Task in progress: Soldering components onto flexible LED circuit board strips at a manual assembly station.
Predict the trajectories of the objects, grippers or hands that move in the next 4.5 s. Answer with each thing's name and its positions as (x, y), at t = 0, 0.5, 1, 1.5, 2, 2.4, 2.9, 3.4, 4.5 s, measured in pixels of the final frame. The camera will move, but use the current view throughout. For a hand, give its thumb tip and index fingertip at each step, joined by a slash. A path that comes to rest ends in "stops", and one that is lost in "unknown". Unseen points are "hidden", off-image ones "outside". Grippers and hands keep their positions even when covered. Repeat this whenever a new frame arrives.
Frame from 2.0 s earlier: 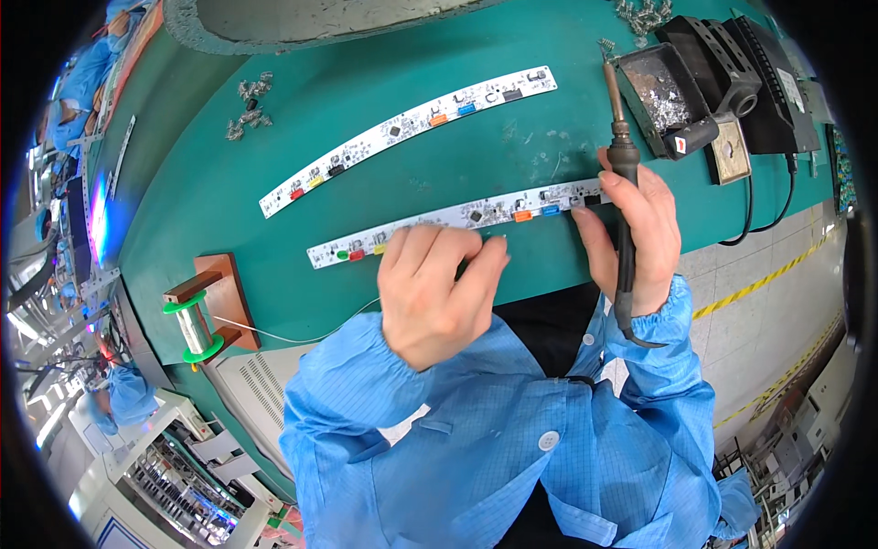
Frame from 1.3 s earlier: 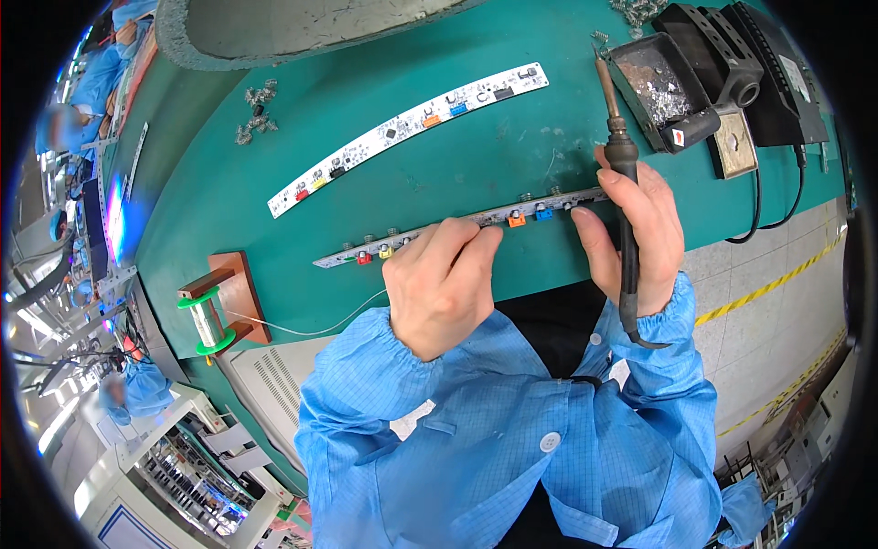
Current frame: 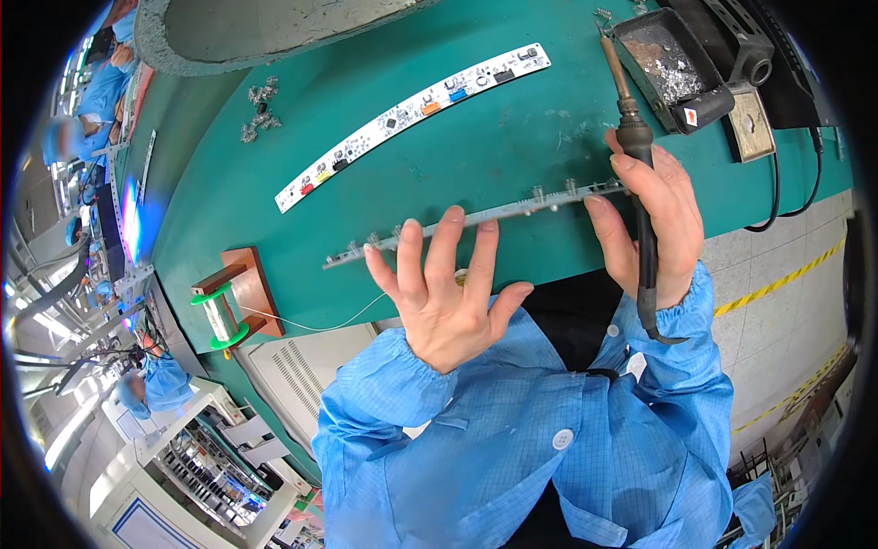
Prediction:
black soldering iron: (638, 162) (639, 164) (662, 170) (685, 176) (747, 198) (666, 171) (616, 139) (642, 187) (587, 271)
white circuit board strip: (487, 214) (480, 204) (479, 203) (478, 202) (478, 202) (478, 202) (480, 197) (481, 206) (480, 205)
thin solder wire: (364, 310) (364, 310) (364, 310) (364, 310) (364, 310) (364, 310) (364, 310) (344, 323) (351, 274)
left hand: (512, 280)/(487, 228) (496, 272)/(491, 240) (507, 287)/(509, 265) (506, 314)/(505, 329) (675, 91)/(674, 93) (397, 222)/(394, 213) (436, 239)/(432, 202) (470, 293)/(471, 279) (492, 225)/(482, 223)

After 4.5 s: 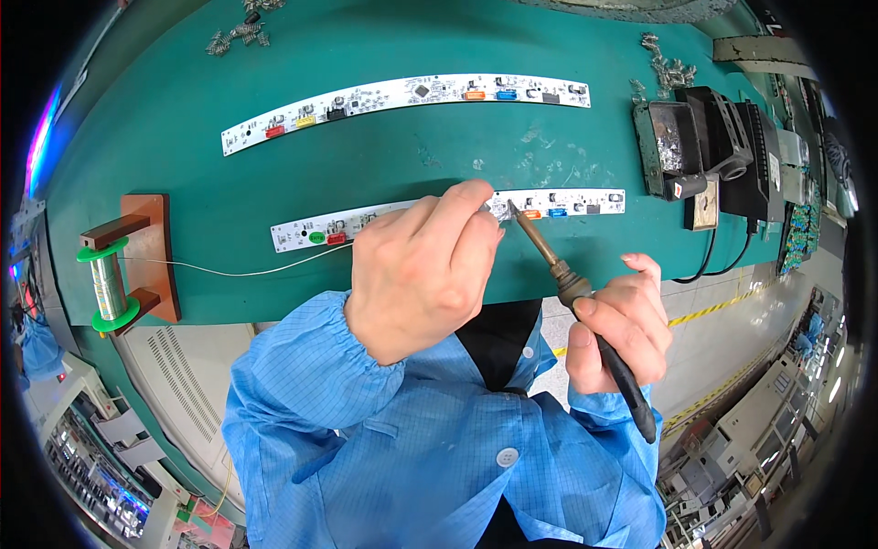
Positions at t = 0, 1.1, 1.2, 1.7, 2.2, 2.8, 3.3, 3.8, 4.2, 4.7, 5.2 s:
black soldering iron: (579, 295) (670, 243) (665, 242) (665, 253) (634, 307) (583, 288) (577, 292) (623, 318) (611, 299) (608, 311) (574, 293)
white circuit board strip: (466, 209) (450, 200) (442, 190) (444, 177) (467, 198) (474, 201) (474, 204) (473, 217) (472, 212) (416, 172) (394, 176)
thin solder wire: (316, 257) (224, 297) stops
left hand: (480, 232)/(474, 229) (444, 218)/(449, 195) (442, 204)/(437, 193) (450, 173)/(428, 191) (448, 223)/(470, 188) (462, 223)/(472, 183) (460, 224)/(471, 185) (451, 239)/(475, 198) (451, 240)/(469, 197) (407, 175)/(392, 182) (386, 176)/(374, 183)
right hand: (569, 317)/(578, 303) (645, 284)/(674, 238) (638, 289)/(668, 238) (633, 295)/(661, 246) (595, 345)/(617, 319) (562, 321)/(574, 304) (564, 320)/(573, 305) (619, 388)/(633, 358) (593, 364)/(617, 334) (588, 360)/(600, 336) (559, 321)/(568, 302)

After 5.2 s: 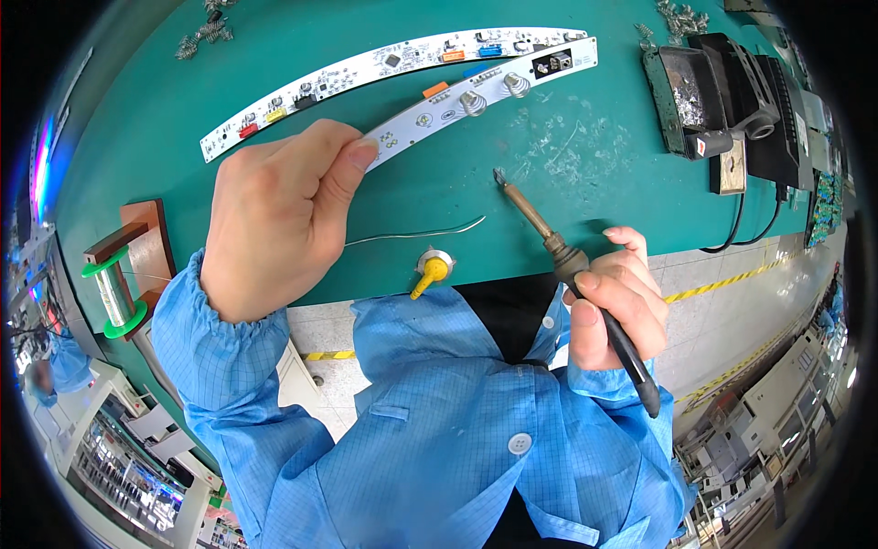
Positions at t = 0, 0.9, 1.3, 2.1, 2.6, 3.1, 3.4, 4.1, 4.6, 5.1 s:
black soldering iron: (576, 274) (785, 197) (758, 137) (766, 124) stops
white circuit board strip: (375, 148) (420, 174) (423, 165) (423, 165) (428, 179) (425, 154) (428, 158) (437, 165) (429, 160) (427, 159)
small metal coil spring: hidden hidden hidden hidden hidden (448, 174) (444, 175) (460, 175) (458, 158) (461, 160)
left hand: (363, 150)/(353, 159) (410, 203)/(407, 163) (274, 111)/(268, 105) (228, 80)/(223, 74) (367, 179)/(400, 160) (399, 188)/(436, 172) (414, 188)/(443, 164) (404, 177)/(448, 163) (412, 156)/(454, 154) (430, 158)/(472, 137)
right hand: (571, 298)/(581, 277) (797, 208)/(785, 195) (775, 171)/(770, 148) (690, 225)/(702, 187) (578, 200)/(571, 175) (581, 203)/(583, 176) (574, 204)/(579, 176) (580, 202)/(587, 193) (573, 207)/(579, 186) (571, 207)/(577, 186)

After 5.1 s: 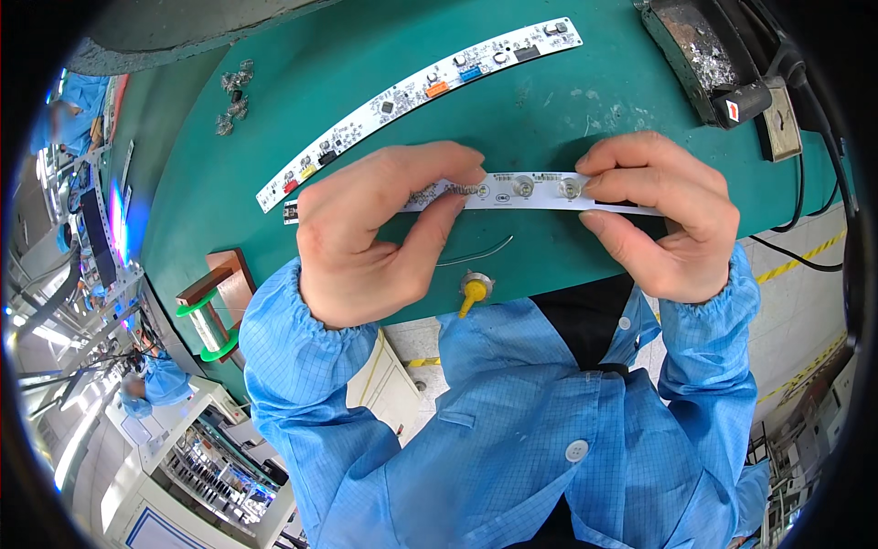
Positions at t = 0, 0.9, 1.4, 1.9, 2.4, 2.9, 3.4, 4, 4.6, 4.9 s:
white circuit board strip: (446, 192) (446, 192) (447, 192) (444, 191) (445, 223) (437, 228) (440, 230) (439, 230) (445, 223) (446, 223)
small metal coil spring: (469, 191) (473, 188) (483, 187) (479, 190) (452, 203) (476, 213) (477, 212) (480, 214) stops
left hand: (445, 193)/(469, 170) (452, 191)/(475, 149) (461, 207)/(474, 189) (451, 207)/(462, 196) (420, 201)/(448, 190) (450, 222)/(469, 200) (453, 224)/(467, 200) (453, 223)/(469, 203) (477, 233)/(480, 214) (482, 232)/(480, 212)

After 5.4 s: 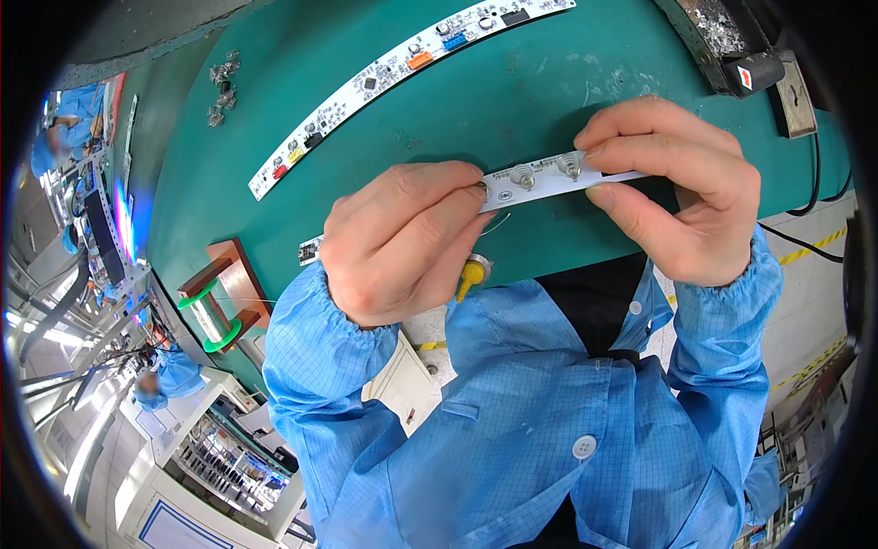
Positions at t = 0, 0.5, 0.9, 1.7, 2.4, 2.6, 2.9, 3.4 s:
right hand: (612, 191)/(598, 161) (609, 192)/(597, 165) (609, 190)/(595, 160) (606, 191)/(593, 162) (605, 189)/(598, 164) (613, 189)/(604, 158) (569, 176)/(544, 151) (523, 178)/(494, 167)

